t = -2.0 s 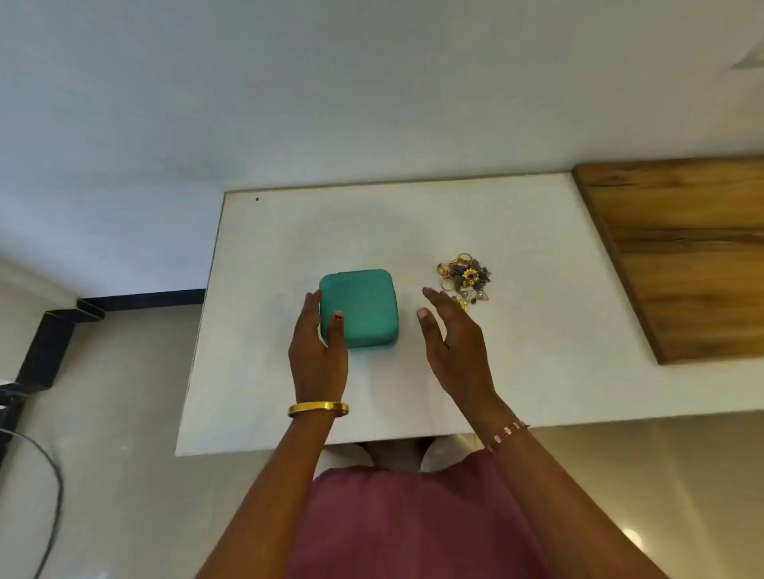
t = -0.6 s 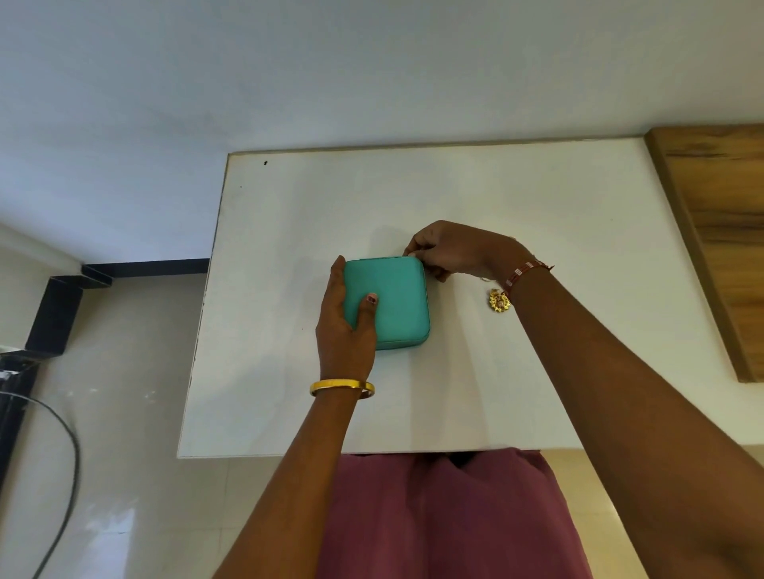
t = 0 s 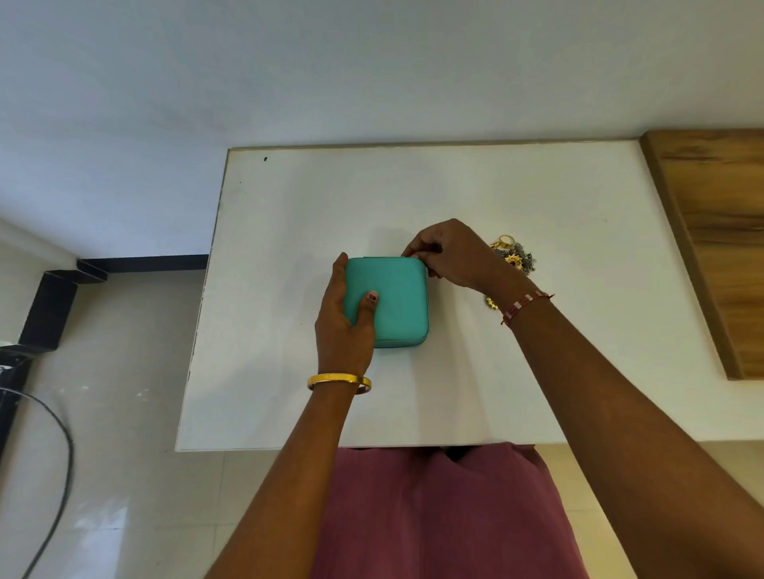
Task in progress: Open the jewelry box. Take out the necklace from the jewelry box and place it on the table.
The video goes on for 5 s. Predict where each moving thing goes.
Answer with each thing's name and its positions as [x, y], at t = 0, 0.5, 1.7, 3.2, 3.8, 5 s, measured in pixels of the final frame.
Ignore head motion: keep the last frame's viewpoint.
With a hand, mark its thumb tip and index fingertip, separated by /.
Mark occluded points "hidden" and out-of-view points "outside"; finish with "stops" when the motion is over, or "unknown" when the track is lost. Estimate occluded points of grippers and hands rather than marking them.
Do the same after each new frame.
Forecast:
left hand: [371, 288]/[341, 251] [370, 288]/[340, 252] [382, 359]/[398, 371] [328, 266]/[338, 260] [334, 321]/[332, 284] [341, 320]/[338, 291]
right hand: [417, 254]/[404, 257] [417, 248]/[410, 249] [405, 362]/[409, 363] [396, 352]/[400, 319] [397, 344]/[404, 308] [418, 197]/[413, 231]

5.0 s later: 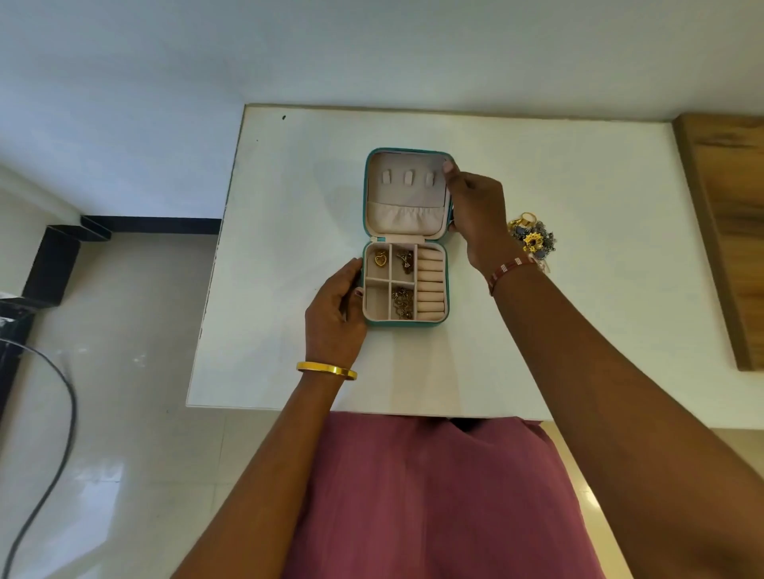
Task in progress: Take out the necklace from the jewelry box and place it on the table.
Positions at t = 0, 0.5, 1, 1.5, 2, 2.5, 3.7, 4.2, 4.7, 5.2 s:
dark gold chain necklace with charms: [402, 302] [402, 302] [399, 298] [398, 302] [434, 305] [487, 316] [510, 346] stops
left hand: [356, 288]/[355, 259] [356, 289]/[355, 261] [356, 327]/[357, 299] [355, 325]/[365, 305] [397, 320]/[398, 289] [455, 324]/[469, 325] [482, 327]/[487, 308] [395, 319]/[404, 300] [371, 321]/[357, 293] [374, 322]/[357, 292]
right hand: [444, 165]/[435, 202] [458, 262]/[465, 254] [406, 292]/[410, 280] [404, 286]/[406, 278] [491, 266]/[480, 272] [589, 261]/[577, 261] [527, 335]/[522, 328] [486, 314]/[480, 297] [415, 249]/[417, 241] [412, 259]/[417, 250]

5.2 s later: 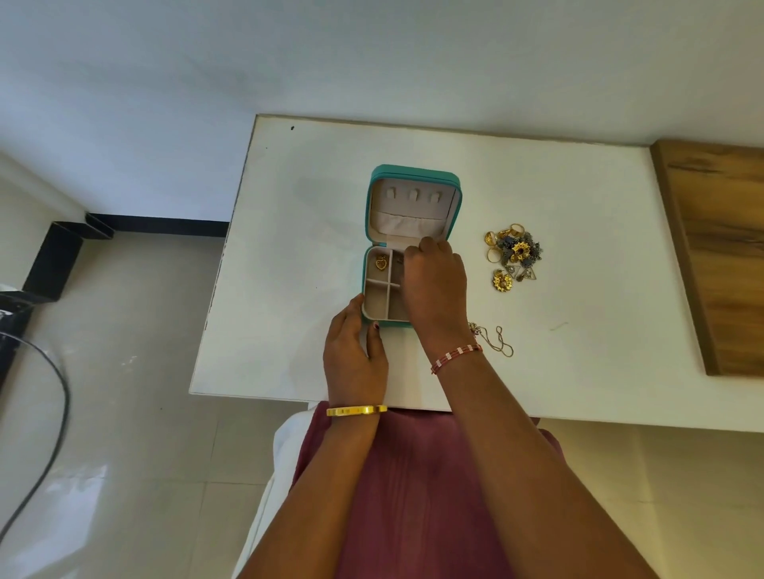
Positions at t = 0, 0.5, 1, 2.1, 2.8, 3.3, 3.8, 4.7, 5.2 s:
chain necklace with silver pendant: hidden hidden hidden [516, 344] [510, 368] [496, 365] [507, 370] stops
left hand: [372, 320]/[357, 291] [371, 321]/[356, 292] [371, 322]/[356, 292] [483, 353]/[496, 352] [492, 353]/[495, 344] [460, 337]/[463, 324] [361, 321]/[365, 305] [354, 319]/[351, 303] [355, 321]/[356, 303]
right hand: [409, 262]/[413, 254] [407, 254]/[410, 247] [409, 253]/[412, 244] [588, 313]/[571, 308] [533, 356]/[527, 354] [527, 352]/[522, 344] [417, 280]/[416, 275] [377, 249]/[386, 232] [380, 248]/[384, 244]

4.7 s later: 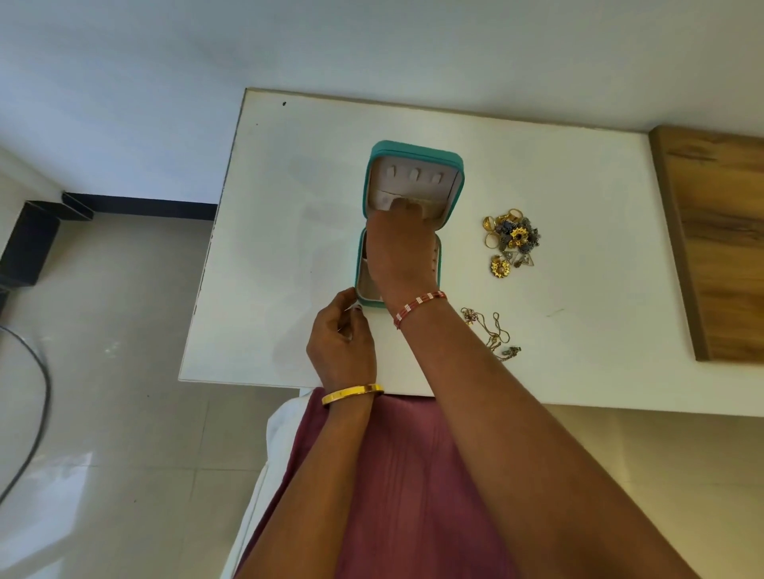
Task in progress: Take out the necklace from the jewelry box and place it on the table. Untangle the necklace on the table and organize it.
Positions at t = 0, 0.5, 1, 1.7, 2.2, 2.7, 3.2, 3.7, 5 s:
teal jewelry box: [402, 236] [403, 237] [404, 240] [404, 240] [404, 240] [404, 240] [404, 240] [375, 251] [317, 313]
thin gold necklace with heart pendant: hidden hidden [441, 266] [510, 347] [492, 355] [485, 353] [516, 354] stops
left hand: [349, 304]/[346, 288] [350, 306]/[352, 288] [388, 325]/[372, 292] [447, 353]/[477, 357] [476, 348]/[482, 335] [405, 346]/[416, 330] [389, 323]/[394, 298] [356, 322]/[358, 289] [447, 375]/[455, 348]
right hand: [373, 232]/[383, 214] [376, 231]/[381, 228] [467, 239]/[466, 242] [564, 350]/[569, 349] [536, 349]/[533, 339] [522, 345]/[518, 330] [446, 322]/[444, 302] [398, 298]/[409, 270] [541, 361]/[542, 343]

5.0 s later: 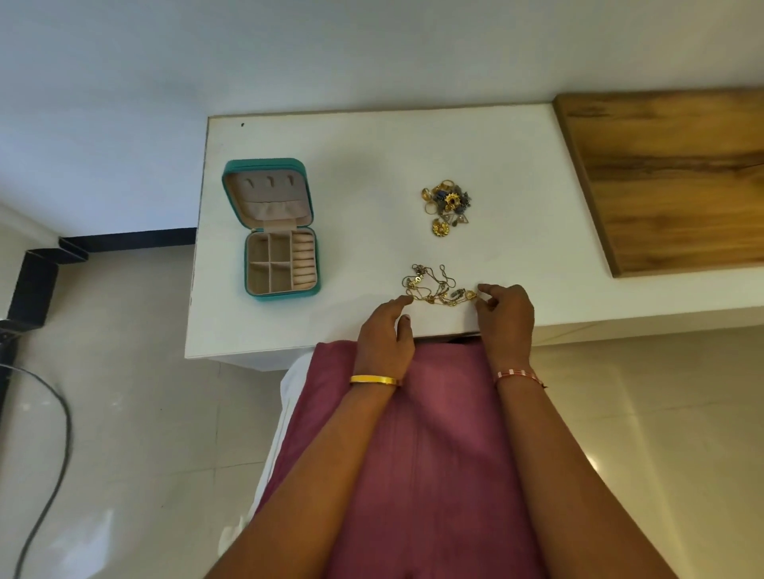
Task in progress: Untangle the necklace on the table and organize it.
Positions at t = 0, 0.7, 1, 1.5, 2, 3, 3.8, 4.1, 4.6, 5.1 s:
thin gold necklace with heart pendant: [469, 296] [470, 276] [467, 265] [506, 208] hidden hidden hidden [457, 249] [400, 254] [377, 222]
left hand: [403, 315]/[408, 295] [399, 300]/[409, 276] [436, 240]/[448, 204] outside unknown
right hand: [483, 297]/[484, 284] [469, 268]/[474, 268] [467, 223]/[470, 222] outside unknown

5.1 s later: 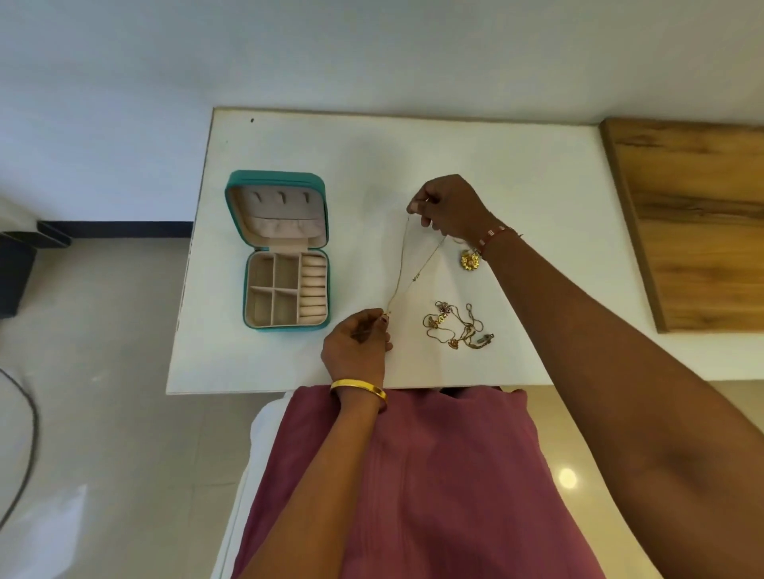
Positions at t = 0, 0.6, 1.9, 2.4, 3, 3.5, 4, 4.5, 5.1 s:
dark gold chain necklace with charms: [450, 319] [450, 319] [450, 319] [442, 318] [458, 320] [517, 343] hidden hidden hidden
thin gold necklace with heart pendant: [408, 264] [398, 248] [450, 549] stops
left hand: [381, 318]/[381, 311] [378, 320]/[379, 315] [393, 336]/[405, 329] [390, 335]/[401, 327] [422, 295]/[436, 280] [527, 231]/[553, 195] unknown
right hand: [417, 205]/[414, 213] [428, 199]/[424, 201] [480, 318]/[484, 307] [472, 312]/[473, 316] [499, 249]/[492, 258] [720, 132]/[742, 168] unknown

